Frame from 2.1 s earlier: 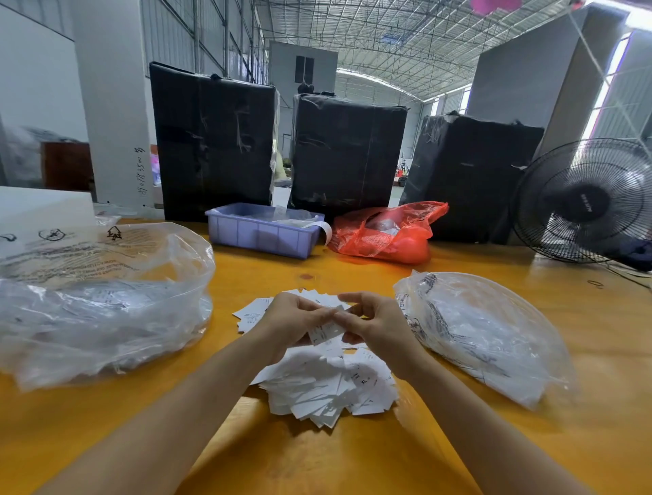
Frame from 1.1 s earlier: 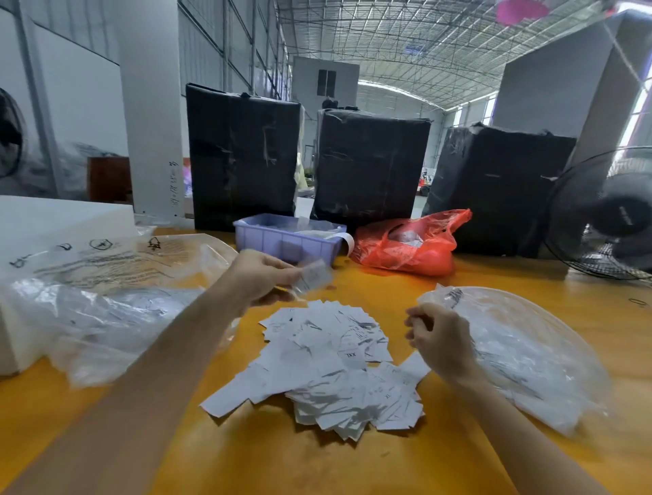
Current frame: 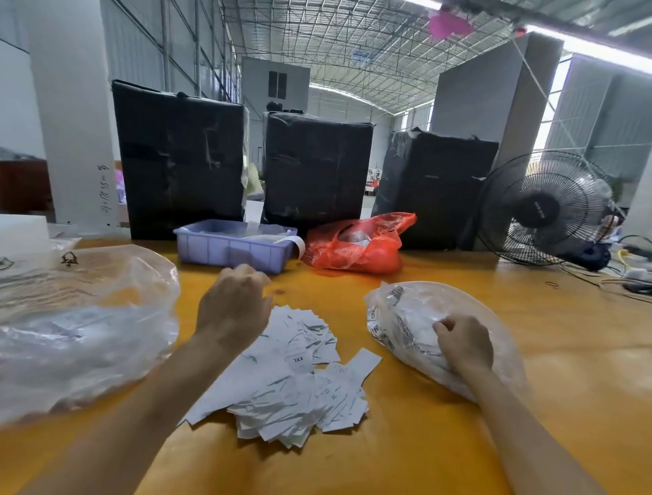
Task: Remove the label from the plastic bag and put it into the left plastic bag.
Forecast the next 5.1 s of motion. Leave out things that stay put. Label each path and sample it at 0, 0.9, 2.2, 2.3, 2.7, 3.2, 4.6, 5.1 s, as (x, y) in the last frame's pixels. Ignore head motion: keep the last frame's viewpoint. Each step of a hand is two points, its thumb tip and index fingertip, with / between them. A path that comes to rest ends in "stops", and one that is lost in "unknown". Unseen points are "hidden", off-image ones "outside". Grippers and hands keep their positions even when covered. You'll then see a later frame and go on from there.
white printed label: hidden hidden (339, 356) (339, 342) (330, 336) hidden (332, 326) (336, 317)
small clear plastic sleeve: hidden (330, 304) (303, 334) (306, 337) (305, 334) hidden hidden (317, 338)
left hand: (271, 288)/(268, 273) (330, 293)/(335, 320) (305, 325)/(292, 320) (305, 325)/(294, 321) (306, 323)/(295, 316) (321, 332)/(311, 324) (318, 342)/(316, 337) (318, 334)/(318, 338)
right hand: (439, 324)/(436, 334) (340, 294)/(335, 296) (343, 342)/(344, 339) (346, 335)/(345, 329) (338, 335)/(327, 331) (309, 341)/(318, 348) (323, 325)/(322, 315) (327, 320)/(328, 312)

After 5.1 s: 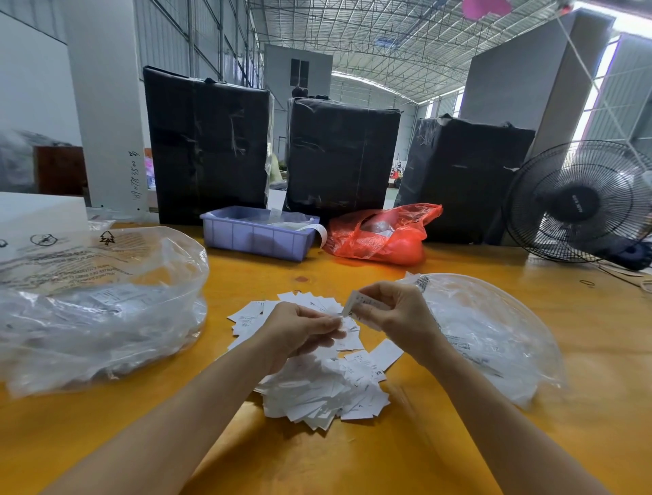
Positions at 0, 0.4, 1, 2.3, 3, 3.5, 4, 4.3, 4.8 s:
white printed label: (362, 304) (359, 311) (349, 329) (339, 326) (340, 324) (264, 252) hidden hidden hidden
small clear plastic sleeve: (341, 325) (340, 327) (343, 329) (339, 323) (340, 320) (264, 250) hidden hidden hidden
left hand: (342, 320)/(343, 325) (342, 319)/(343, 323) (345, 327)/(344, 334) (342, 297)/(347, 322) (341, 326)/(335, 330) (257, 254)/(255, 259) (92, 278)/(84, 268) (192, 254)/(175, 244) (368, 299)/(353, 279)
right hand: (352, 306)/(353, 299) (349, 313)/(349, 303) (336, 345)/(333, 316) (348, 305)/(341, 299) (350, 308)/(352, 300) (379, 281)/(379, 279) (445, 331)/(453, 343) (472, 322)/(468, 336) (387, 274)/(382, 286)

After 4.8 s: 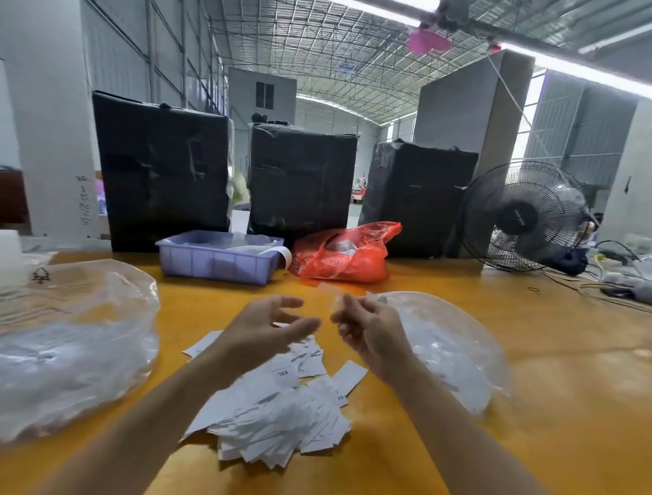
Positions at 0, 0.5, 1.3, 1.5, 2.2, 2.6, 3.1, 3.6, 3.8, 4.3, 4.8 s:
white printed label: hidden hidden hidden hidden (294, 360) (299, 348) (298, 330) (297, 331) (298, 326) (297, 331) (302, 325)
small clear plastic sleeve: (330, 297) (282, 330) (247, 310) (249, 314) (260, 330) (278, 350) hidden hidden hidden (284, 351) (282, 345)
left hand: (322, 325)/(309, 304) (288, 325)/(284, 339) (246, 308)/(241, 311) (249, 309)/(245, 314) (259, 319)/(253, 326) (274, 343)/(272, 347) (283, 360)/(280, 354) (286, 359)/(285, 352) (283, 356)/(283, 349) (280, 351)/(286, 340) (279, 341)/(282, 327)
right hand: (343, 297)/(338, 309) (306, 310)/(289, 331) (240, 399)/(251, 372) (274, 364)/(271, 371) (302, 348)/(299, 362) (296, 358)/(302, 340) (299, 334)/(302, 326) (298, 332)/(303, 329) (299, 325)/(304, 324) (296, 327)/(303, 331) (303, 323)/(308, 325)

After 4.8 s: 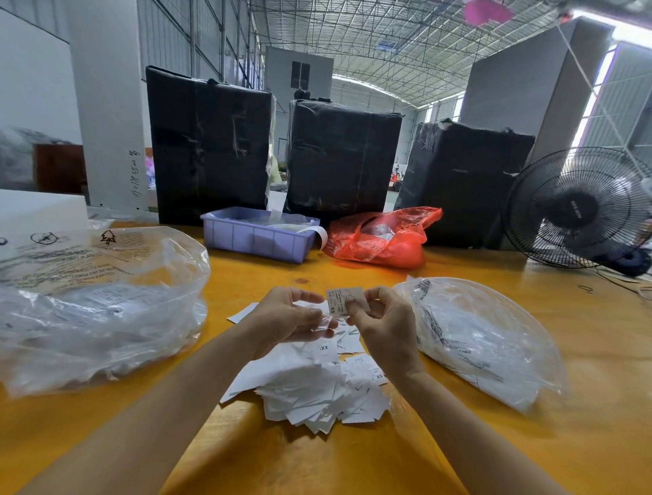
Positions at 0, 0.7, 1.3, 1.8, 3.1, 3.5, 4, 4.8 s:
white printed label: (346, 301) (349, 305) (360, 297) (354, 302) (328, 324) (324, 315) (328, 319) (326, 325)
small clear plastic sleeve: (325, 319) (329, 308) (325, 305) (329, 309) (326, 324) (324, 315) (330, 316) (327, 322)
left hand: (323, 316)/(325, 303) (344, 316)/(338, 313) (332, 309)/(319, 299) (334, 311)/(322, 302) (340, 314)/(330, 309) (325, 296)/(318, 297) (334, 305)/(331, 306) (326, 302)/(322, 309)
right hand: (347, 300)/(353, 302) (337, 304)/(333, 314) (359, 296)/(364, 285) (343, 304)/(348, 298) (328, 320)/(323, 321) (336, 309)/(329, 302) (341, 309)/(334, 298) (340, 302)/(348, 326)

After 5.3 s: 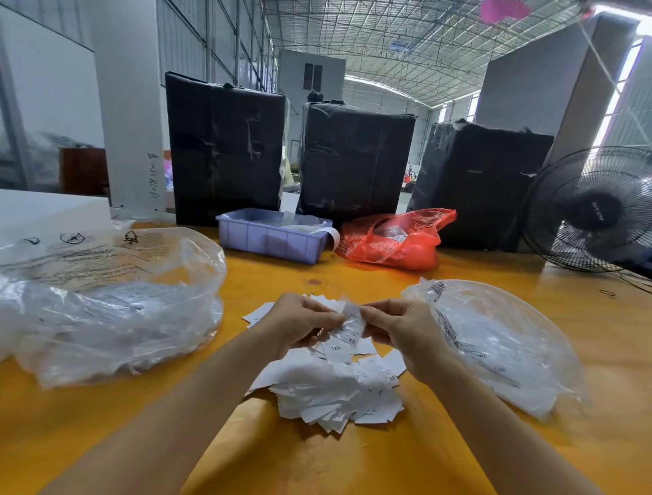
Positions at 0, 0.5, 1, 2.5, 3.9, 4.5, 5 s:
white XXL size label: hidden hidden hidden (362, 321) (384, 294) (361, 307) (370, 299)
small clear plastic sleeve: hidden hidden hidden (327, 300) (348, 313) (348, 314) (348, 319)
left hand: (346, 322)/(341, 324) (121, 251)/(114, 252) (177, 251)/(152, 238) (330, 310)/(318, 297) (349, 323)/(341, 310) (349, 309)/(342, 306) (349, 317)/(345, 317)
right hand: (359, 311)/(358, 312) (485, 327)/(486, 337) (485, 316)/(483, 316) (360, 325)/(373, 346) (385, 282)/(387, 289) (354, 308)/(353, 307) (361, 300)/(367, 293)

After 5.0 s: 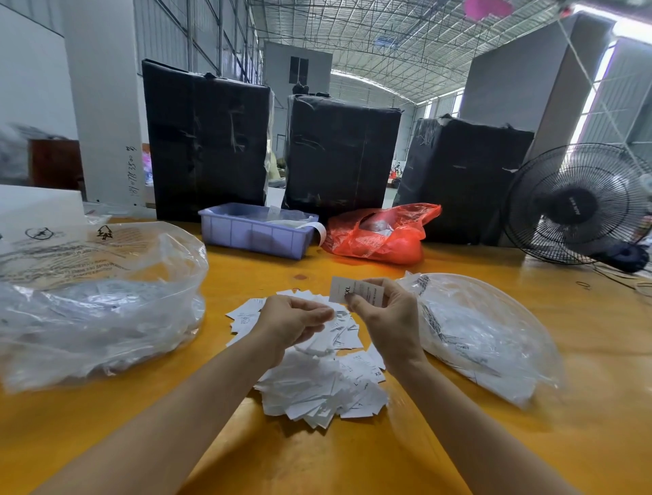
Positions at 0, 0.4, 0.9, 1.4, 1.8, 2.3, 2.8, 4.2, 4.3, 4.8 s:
white XXL size label: (357, 293) (355, 296) (352, 299) (345, 307) (339, 318) (314, 330) (324, 320) hidden hidden hidden
small clear plastic sleeve: (334, 314) (335, 317) (335, 318) (332, 318) (330, 325) (314, 330) (326, 318) hidden hidden hidden
left hand: (336, 312)/(331, 311) (338, 314)/(334, 314) (338, 311)/(334, 314) (338, 313)/(332, 313) (336, 309)/(333, 319) (326, 292)/(324, 309) (325, 288)/(324, 312) (124, 282)/(111, 267) (145, 272)/(118, 253) (280, 262)/(274, 243)
right hand: (347, 295)/(354, 288) (344, 297)/(352, 291) (345, 298)/(349, 291) (339, 306)/(340, 300) (333, 321)/(341, 304) (324, 308)/(318, 301) (339, 314)/(340, 306) (451, 322)/(467, 334) (452, 324)/(460, 339) (448, 319)/(450, 332)

